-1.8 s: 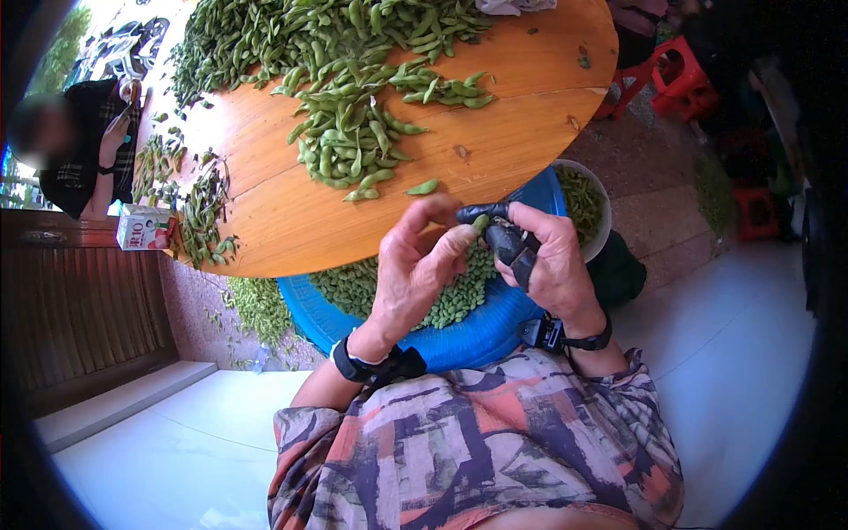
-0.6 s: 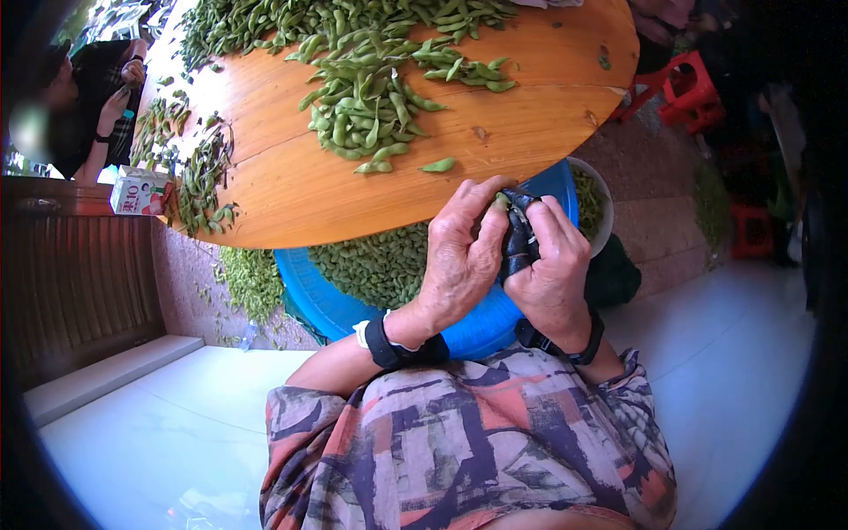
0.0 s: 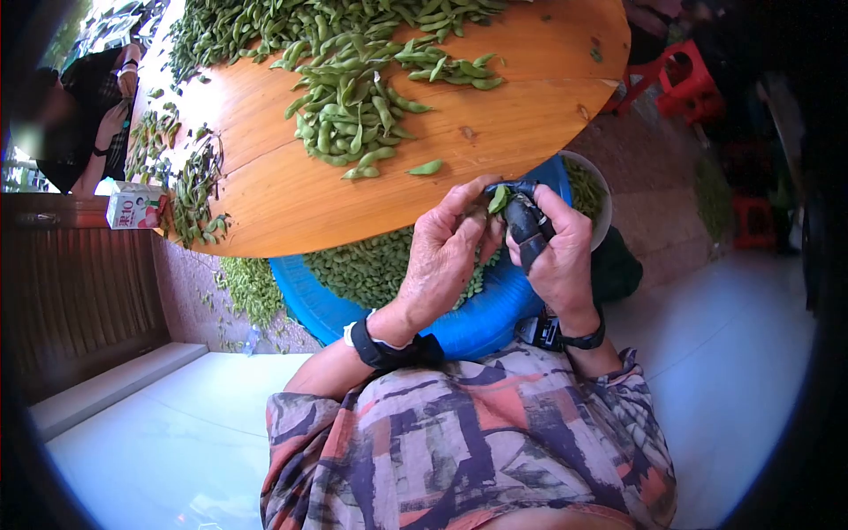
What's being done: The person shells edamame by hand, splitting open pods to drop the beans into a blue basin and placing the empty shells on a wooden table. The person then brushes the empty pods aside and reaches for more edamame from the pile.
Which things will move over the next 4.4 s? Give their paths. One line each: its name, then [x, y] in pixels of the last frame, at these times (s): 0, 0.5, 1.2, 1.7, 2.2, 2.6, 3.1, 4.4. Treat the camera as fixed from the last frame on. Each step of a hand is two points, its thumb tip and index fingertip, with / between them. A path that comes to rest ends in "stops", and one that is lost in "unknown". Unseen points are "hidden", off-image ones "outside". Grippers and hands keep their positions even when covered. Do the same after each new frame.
green edamame pod: [425, 168] [434, 163] [470, 209] [482, 215] [490, 233] [502, 229] [517, 224] hidden
green edamame pod: [376, 155] [376, 155] [376, 155] [376, 155] [376, 155] [376, 155] [376, 155] [478, 229]
left hand: [484, 218]/[501, 180] [424, 174]/[423, 158] [465, 221]/[450, 213] [476, 223]/[454, 212] [475, 232]/[464, 215] [450, 262]/[454, 251] [475, 252]/[478, 218] [462, 233]/[472, 237]
right hand: [516, 219]/[516, 219] [610, 202]/[604, 175] [508, 208]/[489, 238] [518, 237]/[507, 247] [521, 259]/[498, 242] [530, 250]/[516, 229] [583, 236]/[526, 196] [510, 226]/[482, 225]

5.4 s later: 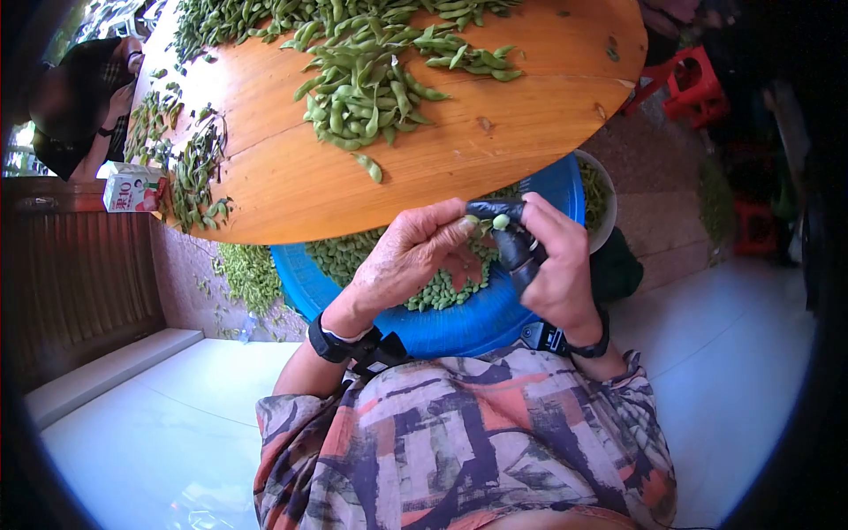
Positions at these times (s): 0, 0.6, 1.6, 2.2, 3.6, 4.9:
green edamame pod: [496, 221] [530, 209] hidden hidden hidden hidden
green edamame pod: [371, 168] [371, 168] [426, 190] [493, 211] [493, 221] [482, 219]
left hand: [473, 224]/[489, 239] [469, 257]/[491, 238] [400, 198]/[413, 185] [482, 217]/[491, 222] [477, 213]/[486, 240] [475, 219]/[488, 224]
right hand: [497, 243]/[500, 230] [557, 238]/[549, 224] [528, 221]/[507, 187] [522, 230]/[501, 210] [517, 225]/[506, 221] [516, 247]/[506, 214]

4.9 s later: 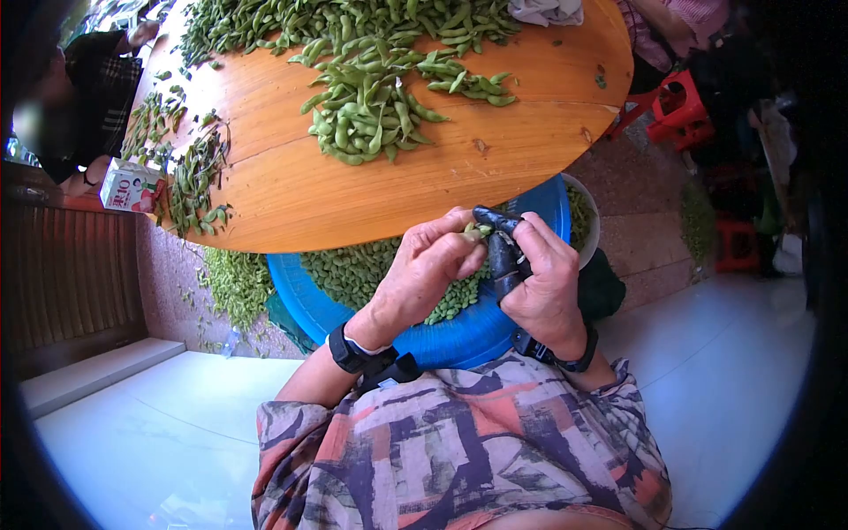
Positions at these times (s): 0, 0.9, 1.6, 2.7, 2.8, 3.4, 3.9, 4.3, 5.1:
green edamame pod: [477, 232] [620, 205] hidden hidden hidden hidden hidden hidden hidden
green edamame pod: hidden hidden [468, 175] [493, 223] [492, 220] [492, 227] [482, 215] [478, 211] [503, 214]
left hand: [470, 232]/[483, 237] [462, 265]/[481, 259] [460, 182]/[462, 167] [479, 223]/[488, 219] [484, 223]/[492, 215] [481, 226]/[491, 223] [474, 215]/[487, 214] [455, 205]/[469, 207] [489, 236]/[492, 228]
right hand: [508, 259]/[499, 228] [633, 223]/[631, 200] [540, 216]/[520, 180] [512, 244]/[495, 221] [508, 243]/[497, 214] [511, 237]/[501, 224] [509, 221]/[493, 206] [529, 206]/[495, 187] [518, 222]/[509, 189]

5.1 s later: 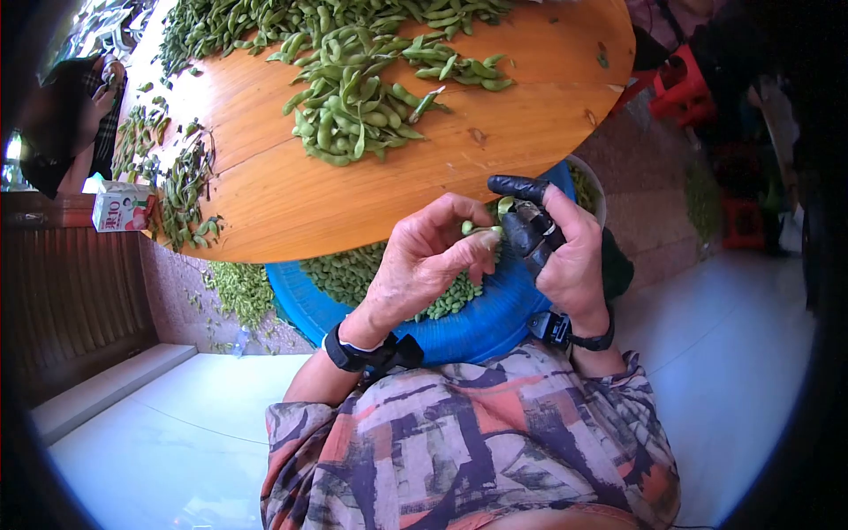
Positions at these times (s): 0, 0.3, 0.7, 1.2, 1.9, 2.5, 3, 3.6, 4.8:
green edamame pod: [502, 212] [506, 221] [505, 231] [596, 250] hidden hidden hidden hidden hidden
whitish blemished edamame pod: [425, 105] [425, 105] [425, 105] [425, 105] [458, 113] hidden hidden hidden hidden
green edamame pod: hidden hidden hidden hidden hidden hidden [518, 183] [514, 230] [481, 226]
left hand: [488, 237]/[491, 228] [488, 240]/[490, 229] [476, 249]/[490, 245] [491, 296]/[509, 292] [458, 134]/[457, 115] [396, 104]/[416, 81] [512, 205]/[510, 204] [490, 228]/[492, 235] [487, 233]/[512, 210]
right hand: [518, 219]/[508, 184] [520, 233]/[505, 195] [521, 240]/[502, 210] [651, 235]/[609, 212] [586, 208]/[579, 175] [643, 204]/[643, 179] [545, 206]/[521, 198] [555, 214]/[520, 224] [510, 274]/[505, 231]

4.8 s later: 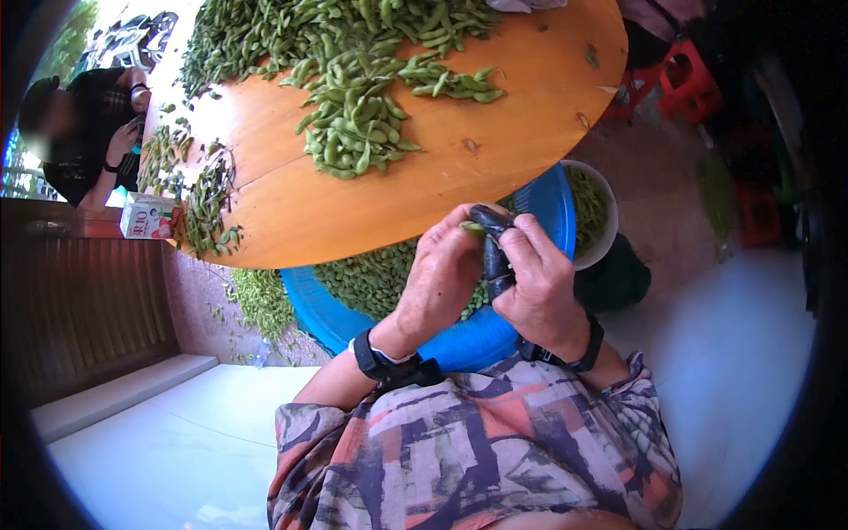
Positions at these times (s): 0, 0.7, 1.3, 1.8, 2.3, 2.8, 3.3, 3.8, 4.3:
green edamame pod: [473, 228] [488, 238] hidden hidden hidden hidden hidden hidden hidden
edamame pod with leafy stem: hidden hidden hidden [471, 198] [482, 218] [488, 220] [486, 217] [490, 219] [518, 234]
left hand: [479, 234]/[502, 212] [475, 243]/[496, 242] [359, 163]/[355, 152] [457, 214]/[449, 207] [461, 225]/[457, 203] [461, 243]/[465, 201] [460, 243]/[469, 199] [454, 245]/[481, 193] [459, 267]/[480, 229]
right hand: [505, 274]/[494, 230] [516, 237]/[510, 240] [592, 201]/[586, 174] [483, 219]/[466, 226] [509, 217]/[490, 223] [501, 242]/[489, 225] [499, 245]/[499, 231] [504, 241]/[505, 230] [529, 250]/[531, 239]

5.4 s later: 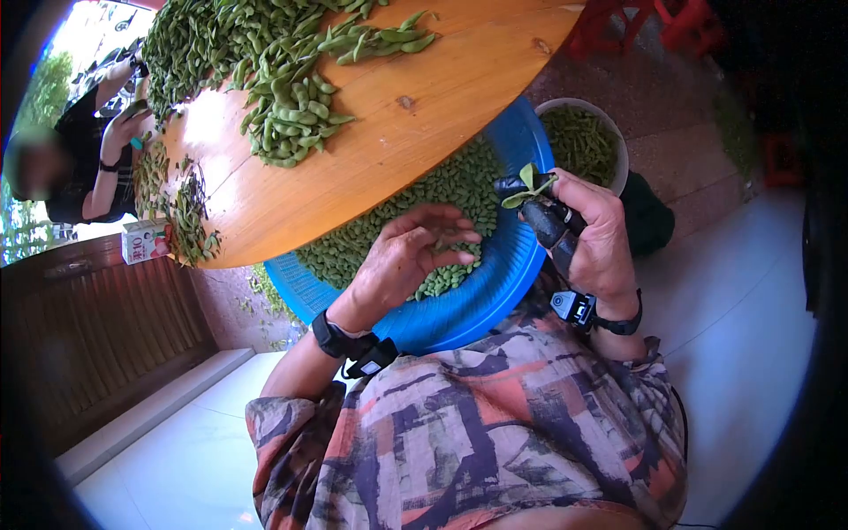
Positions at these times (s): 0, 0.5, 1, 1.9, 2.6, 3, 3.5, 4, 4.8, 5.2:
edamame pod with leafy stem: [521, 196] [519, 194] [521, 187] [494, 189] hidden hidden hidden hidden hidden hidden
green edamame pod: hidden hidden hidden hidden [431, 188] [433, 205] [443, 204] [441, 226] [444, 195] [445, 207]
left hand: [438, 229]/[463, 210] [450, 249]/[470, 232] [455, 245]/[465, 235] [460, 173]/[493, 182] [411, 209]/[423, 199] [409, 213]/[414, 210] [438, 216]/[437, 210] [434, 247]/[435, 243] [442, 219]/[444, 210] [427, 203]/[425, 207]
right hand: [538, 212]/[542, 203] [534, 210]/[539, 201] [533, 201]/[534, 189] [527, 235]/[511, 201] [478, 208]/[455, 171] [448, 219]/[427, 180] [481, 227]/[460, 205] [473, 221]/[448, 224] [472, 200]/[462, 208] [473, 220]/[461, 202]

